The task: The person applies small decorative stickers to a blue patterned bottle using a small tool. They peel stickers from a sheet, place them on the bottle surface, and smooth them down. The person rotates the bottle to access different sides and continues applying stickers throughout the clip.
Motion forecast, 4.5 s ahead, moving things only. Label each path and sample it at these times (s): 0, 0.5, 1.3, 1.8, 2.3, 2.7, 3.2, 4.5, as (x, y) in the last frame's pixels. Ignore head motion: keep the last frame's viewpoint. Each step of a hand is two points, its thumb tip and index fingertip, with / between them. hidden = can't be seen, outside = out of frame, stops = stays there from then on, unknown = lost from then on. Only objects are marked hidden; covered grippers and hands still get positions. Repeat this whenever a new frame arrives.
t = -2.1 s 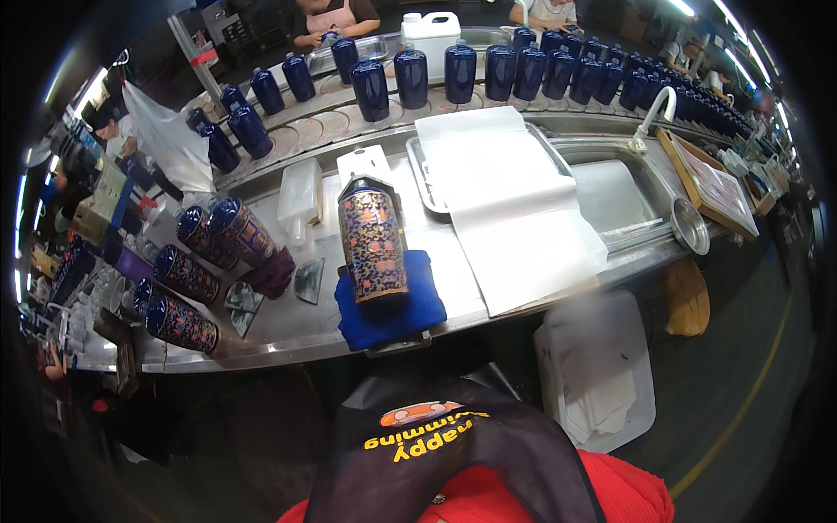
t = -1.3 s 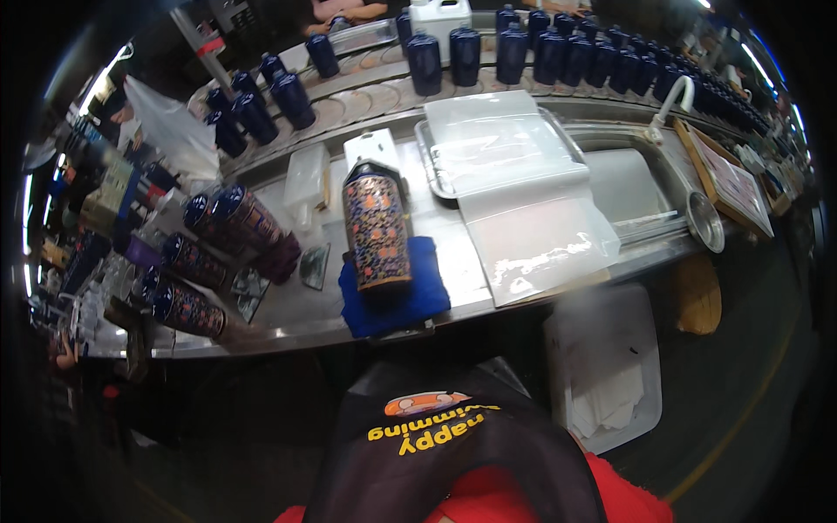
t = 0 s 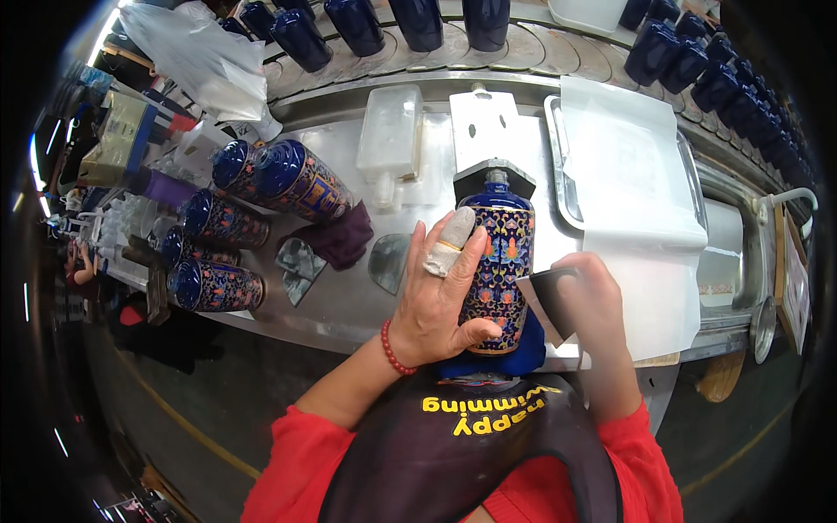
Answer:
black rectangular squeegee: (549, 303) (580, 221) (537, 171) (552, 167) (580, 248) (564, 267) hidden (548, 251)
dark green curved scraper: (388, 261) (388, 261) (388, 261) (388, 261) (388, 261) (400, 252) (509, 236) (531, 165)
left hand: (501, 338)/(479, 231) (499, 248)/(486, 189) (477, 229)/(481, 210) (485, 227)/(496, 203) (381, 240)/(375, 234) (402, 267)/(382, 240) (495, 256)/(503, 185) (471, 220)/(483, 213)
right hand: (557, 277)/(554, 268) (573, 214)/(574, 181) (517, 176)/(503, 157) (534, 168)/(518, 147) (574, 233)/(575, 215) (549, 242)/(548, 226) (520, 270)/(498, 181) (537, 173)/(512, 149)

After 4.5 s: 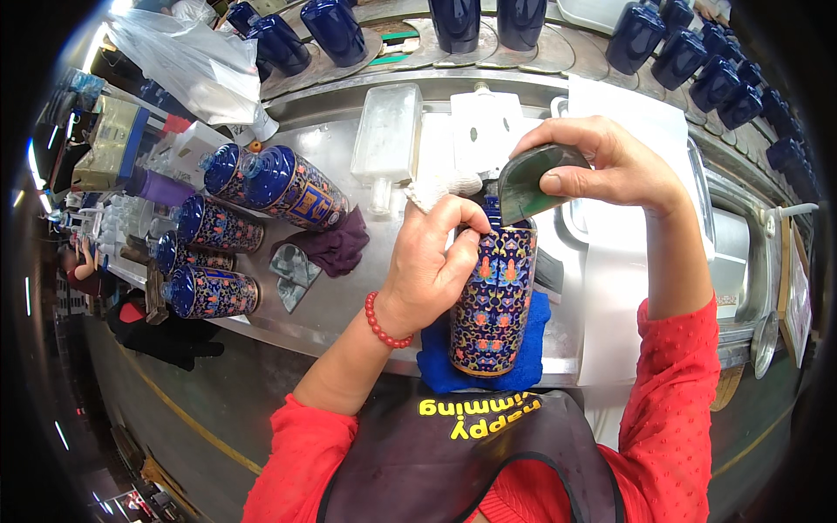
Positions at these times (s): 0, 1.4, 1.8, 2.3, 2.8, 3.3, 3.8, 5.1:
dark green curved scraper: (536, 180) (538, 181) (561, 185) (535, 269) (510, 266) (512, 267) (549, 257) (589, 246)
left hand: (469, 235)/(483, 229) (472, 234)/(479, 222) (470, 235)/(490, 225) (493, 225)/(487, 206) (486, 229)/(488, 206) (488, 224)/(488, 206) (491, 224)/(488, 201) (499, 232)/(492, 216)
right hand: (542, 189)/(516, 160) (542, 191)/(511, 160) (566, 191)/(559, 160) (547, 290)/(547, 266) (518, 301)/(511, 272) (518, 303)/(513, 271) (548, 280)/(563, 246) (581, 260)/(594, 234)

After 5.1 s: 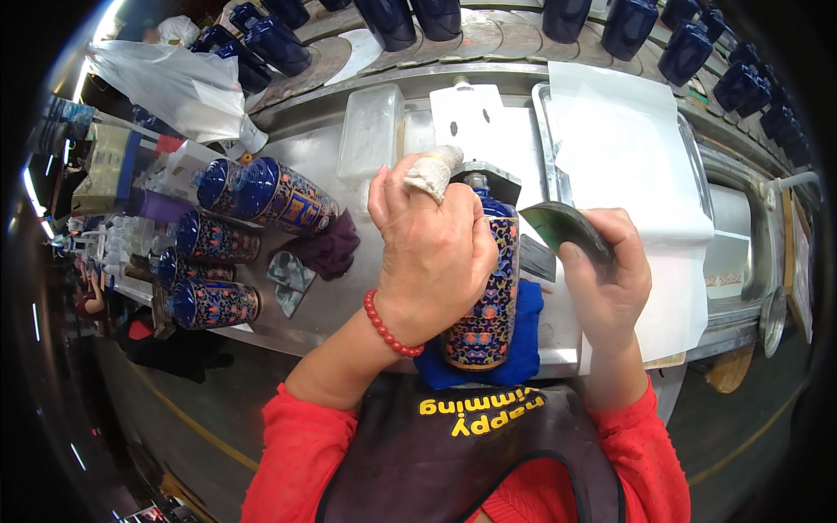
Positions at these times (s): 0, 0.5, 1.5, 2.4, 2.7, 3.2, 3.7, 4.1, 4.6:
dark green curved scraper: (566, 230) (572, 229) (541, 219) (544, 223) (546, 226) (553, 219) (538, 226) (533, 221) (552, 222)
left hand: (480, 224)/(470, 208) (485, 238)/(469, 215) (477, 237)/(475, 223) (469, 223)/(476, 208) (467, 238)/(480, 223) (458, 271)/(487, 258) (443, 256)/(463, 241) (460, 266)/(472, 244) (497, 277)/(474, 212)
right hand: (566, 245)/(575, 218) (572, 243)/(582, 214) (552, 225)/(547, 196) (556, 229)/(550, 201) (557, 232)/(553, 203) (563, 221)/(559, 195) (549, 224)/(545, 204) (546, 221)/(542, 198) (564, 222)/(561, 201)

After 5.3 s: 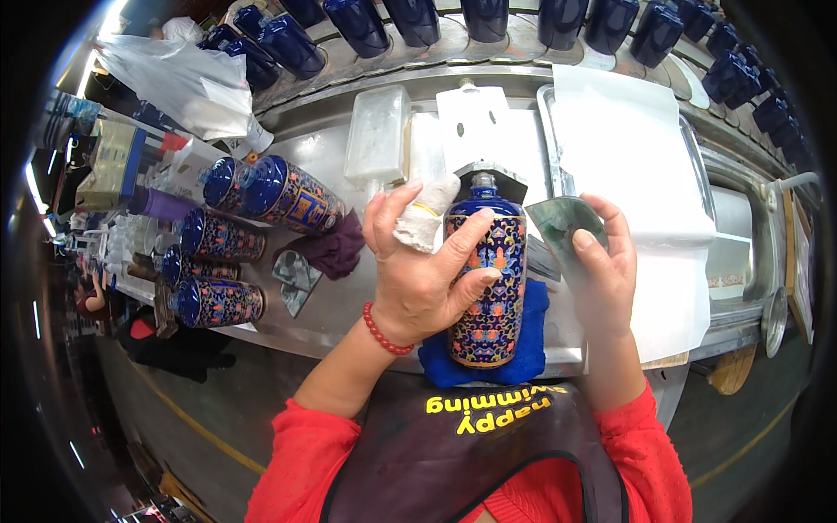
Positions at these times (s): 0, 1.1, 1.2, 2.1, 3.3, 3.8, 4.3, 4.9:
left hand: (503, 276)/(486, 214) (480, 280)/(472, 223) (484, 278)/(475, 220) (501, 291)/(474, 212) (507, 319)/(470, 218) stops
right hand: (578, 233)/(579, 197) (537, 255)/(517, 212) (540, 256)/(518, 212) (533, 263)/(503, 220) (530, 268)/(500, 222) (527, 269)/(499, 223) (528, 274)/(496, 229) (527, 268)/(499, 221)

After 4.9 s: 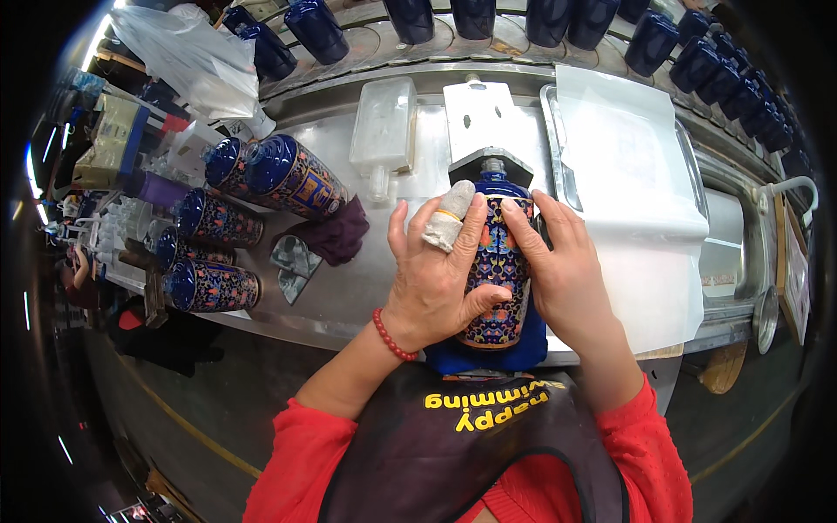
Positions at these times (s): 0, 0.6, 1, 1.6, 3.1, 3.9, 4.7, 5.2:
blue patterned bottle: (496, 263) (495, 263) (494, 262) (492, 262) (476, 265) (491, 265) stops
black rectangular squeegee: hidden hidden hidden hidden hidden (546, 237) (557, 243) (583, 276)
dark green curved scraper: hidden hidden hidden hidden (462, 355) (328, 298) stops
left hand: (511, 299)/(478, 203) (504, 307)/(482, 216) (506, 313)/(486, 222) (504, 330)/(484, 237) (473, 346)/(470, 315) (480, 359)/(483, 319) (474, 360)/(469, 302) (493, 308)/(479, 241)
right hand: (531, 254)/(507, 207) (538, 263)/(508, 214) (537, 269)/(506, 221) (527, 288)/(504, 242) (499, 352)/(507, 308) (560, 274)/(549, 249) (562, 260)/(562, 231) (578, 291)/(594, 229)

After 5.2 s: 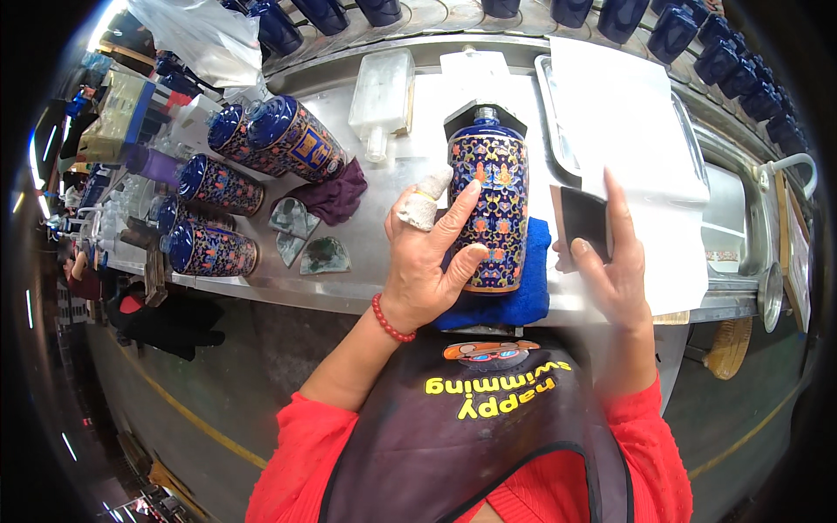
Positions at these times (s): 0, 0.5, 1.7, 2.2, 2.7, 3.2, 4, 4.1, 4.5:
left hand: (490, 252)/(474, 186) (490, 254)/(479, 189) (491, 255)/(480, 187) (491, 254)/(479, 186) (492, 256)/(479, 185) (492, 257)/(479, 187) (497, 239)/(471, 164) stops
right hand: (577, 240)/(589, 177) (538, 264)/(512, 227) (528, 267)/(495, 224) (528, 271)/(499, 225) (531, 266)/(504, 210) (530, 252)/(504, 199) (538, 230)/(503, 174) stops

